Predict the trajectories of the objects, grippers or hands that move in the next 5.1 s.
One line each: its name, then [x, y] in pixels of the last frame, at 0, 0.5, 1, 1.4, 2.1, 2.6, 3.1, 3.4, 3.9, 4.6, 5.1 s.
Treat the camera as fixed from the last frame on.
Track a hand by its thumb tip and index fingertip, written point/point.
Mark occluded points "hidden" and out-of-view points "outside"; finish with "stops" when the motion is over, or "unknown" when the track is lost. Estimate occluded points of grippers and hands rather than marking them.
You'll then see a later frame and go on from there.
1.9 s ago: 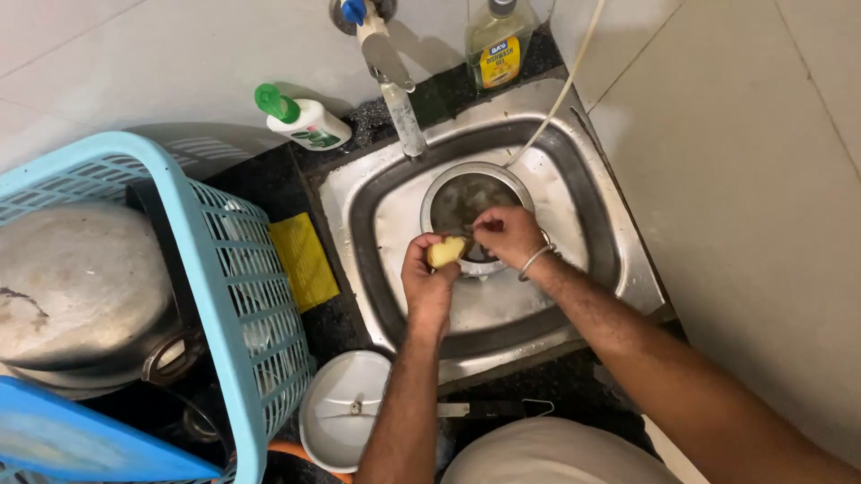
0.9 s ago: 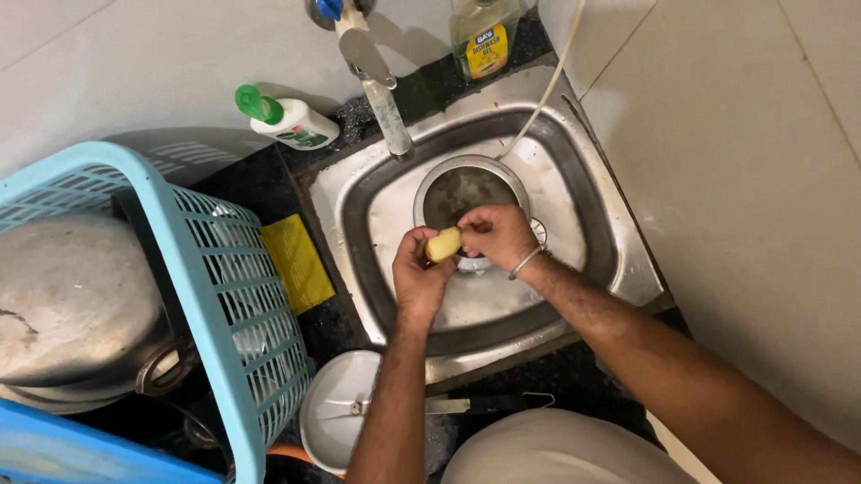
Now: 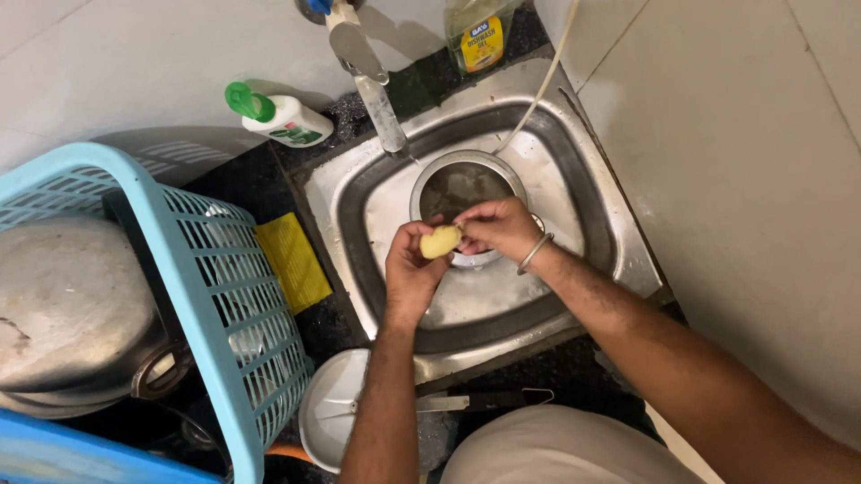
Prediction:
left hand: [451, 254]/[434, 231] [453, 247]/[430, 229] [454, 247]/[432, 228] [455, 238]/[429, 227] [433, 234]/[437, 234] [420, 240]/[440, 234] [449, 229]/[429, 215] [468, 239]/[437, 208] [469, 238]/[437, 217] [470, 243]/[432, 210] [472, 239]/[433, 211]
right hand: [464, 226]/[456, 222] [468, 219]/[455, 211] [462, 225]/[456, 220] [461, 223]/[454, 214] [462, 215]/[458, 210] [476, 207]/[464, 193] [467, 217]/[462, 188] [460, 219]/[458, 212] [466, 219]/[459, 210] [463, 225]/[458, 221] [470, 217]/[459, 212]

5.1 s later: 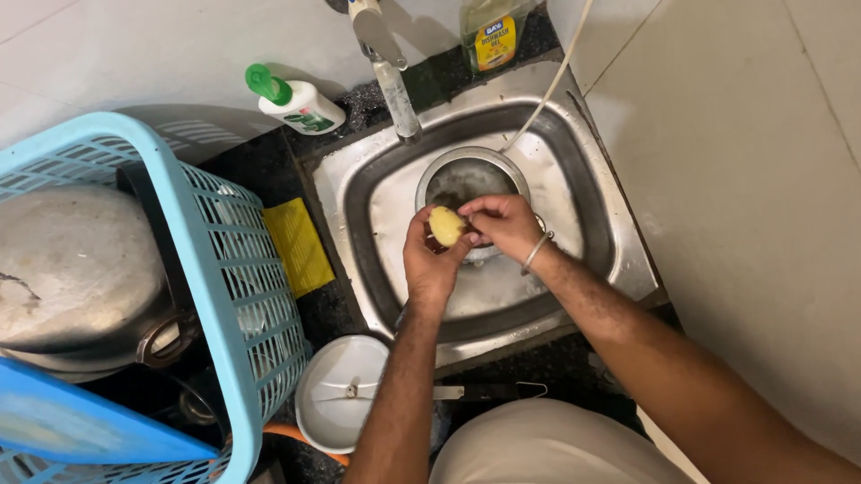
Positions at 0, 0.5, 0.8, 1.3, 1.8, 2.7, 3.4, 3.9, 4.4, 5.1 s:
left hand: [474, 236]/[437, 208] [468, 235]/[437, 207] [458, 225]/[439, 209] [456, 231]/[441, 219] [451, 238]/[441, 223] [451, 238]/[438, 217] [462, 250]/[449, 213] [474, 246]/[452, 209] [466, 241]/[444, 207] [472, 243]/[459, 214]
right hand: [472, 216]/[462, 210] [472, 223]/[463, 212] [471, 221]/[464, 214] [474, 227]/[467, 219] [490, 210]/[483, 205] [472, 217]/[462, 213] [479, 231]/[473, 224] [484, 219]/[474, 208] [466, 223]/[463, 218] [470, 223]/[466, 217]

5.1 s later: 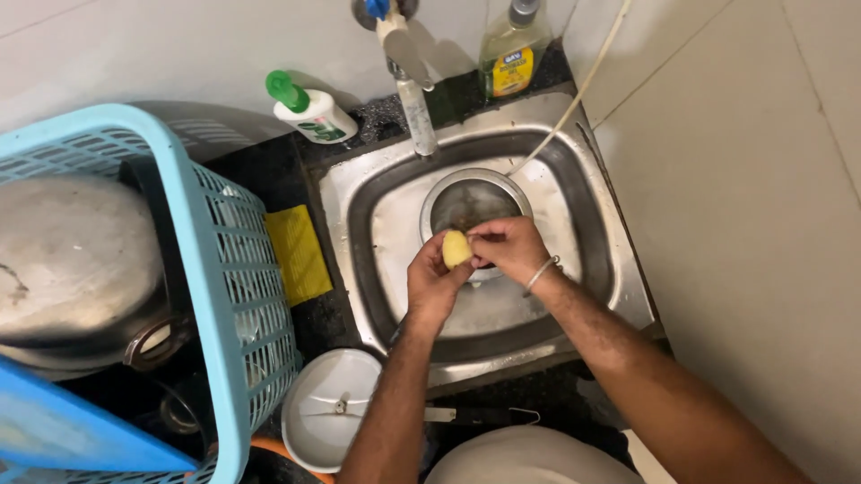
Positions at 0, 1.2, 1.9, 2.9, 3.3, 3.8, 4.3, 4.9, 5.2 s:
left hand: [473, 261]/[462, 232] [456, 279]/[447, 238] [473, 266]/[459, 234] [463, 279]/[462, 239] [448, 263]/[443, 238] [432, 243]/[432, 238] [444, 247]/[440, 234] [431, 247]/[435, 235] [430, 250]/[441, 237]
right hand: [472, 242]/[467, 236] [469, 248]/[460, 223] [467, 245]/[465, 231] [464, 253]/[459, 243] [482, 247]/[471, 236] [479, 242]/[474, 229] [469, 246]/[466, 240] [458, 260]/[454, 241] [470, 252]/[463, 241]

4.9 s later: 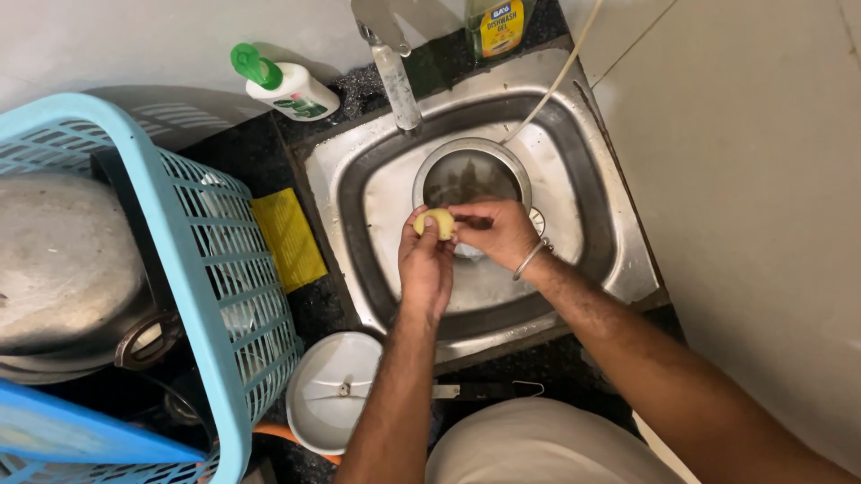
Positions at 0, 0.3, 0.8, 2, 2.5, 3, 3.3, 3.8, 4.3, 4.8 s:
peeled yellow potato: [436, 225] [442, 227] [440, 226] [441, 227] [439, 237] [436, 242] [430, 242] [432, 228] stops
left hand: [425, 218]/[429, 205] [424, 221]/[435, 206] [435, 227]/[435, 207] [433, 226]/[437, 210] [427, 215]/[431, 215] [425, 227]/[430, 213] [413, 232]/[421, 220] [418, 204]/[427, 201] stops
right hand: [454, 230]/[448, 210] [467, 220]/[459, 209] [463, 219]/[459, 212] [458, 235]/[454, 215] [462, 223]/[452, 214] [470, 207]/[465, 199] [473, 193]/[470, 190] [469, 215]/[458, 193] [452, 228]/[445, 212] [470, 218]/[464, 208]

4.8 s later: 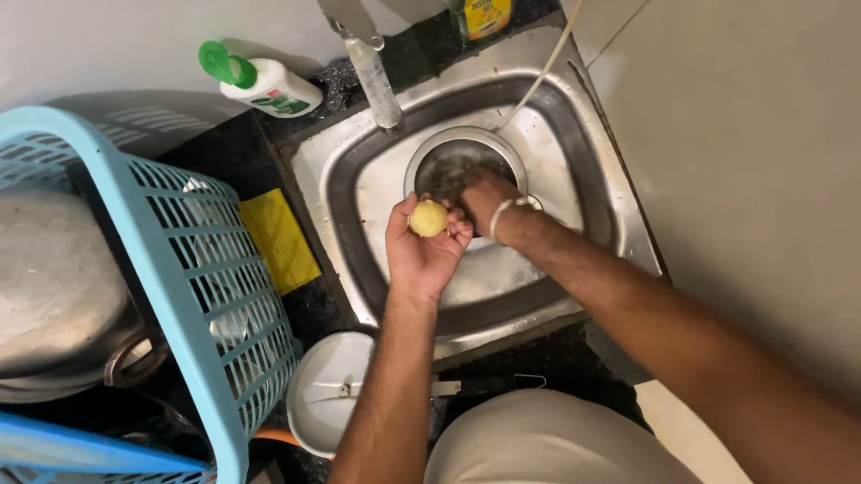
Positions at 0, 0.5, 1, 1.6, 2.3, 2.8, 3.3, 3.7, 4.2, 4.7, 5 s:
peeled yellow potato: [428, 218] [472, 192] [495, 183] [500, 177] [415, 205] hidden hidden hidden hidden hidden hidden
brown-skinned potato: hidden hidden hidden hidden hidden hidden hidden hidden [433, 173] [421, 161] [418, 160]
left hand: [410, 196]/[426, 200] [445, 187]/[469, 182] [437, 170]/[460, 165] [478, 183]/[463, 151] [552, 206]/[560, 197] [370, 210]/[365, 197] [388, 198]/[384, 188] [404, 205]/[399, 195] [402, 204]/[396, 192] [437, 179]/[415, 137] [434, 174]/[410, 138]
right hand: [467, 207]/[460, 197] [458, 198]/[458, 186] [483, 198]/[478, 166] [490, 173]/[483, 155] [405, 228]/[384, 191] [10, 347]/outside [369, 184]/[356, 165] [446, 172]/[441, 170] [441, 185]/[435, 170] [435, 160]/[433, 143] [430, 165]/[427, 151]

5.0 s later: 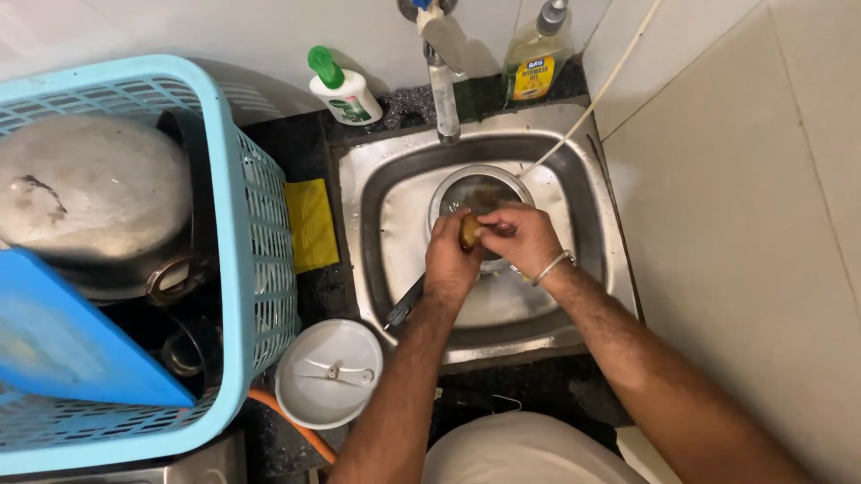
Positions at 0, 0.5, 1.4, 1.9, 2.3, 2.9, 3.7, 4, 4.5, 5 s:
left hand: [482, 245]/[467, 210] [480, 256]/[470, 216] [468, 250]/[462, 219] [465, 255]/[461, 220] [463, 259]/[459, 219] [464, 254]/[447, 213] [470, 244]/[449, 211] [471, 248]/[455, 214] [470, 258]/[458, 220] [468, 261]/[465, 221]

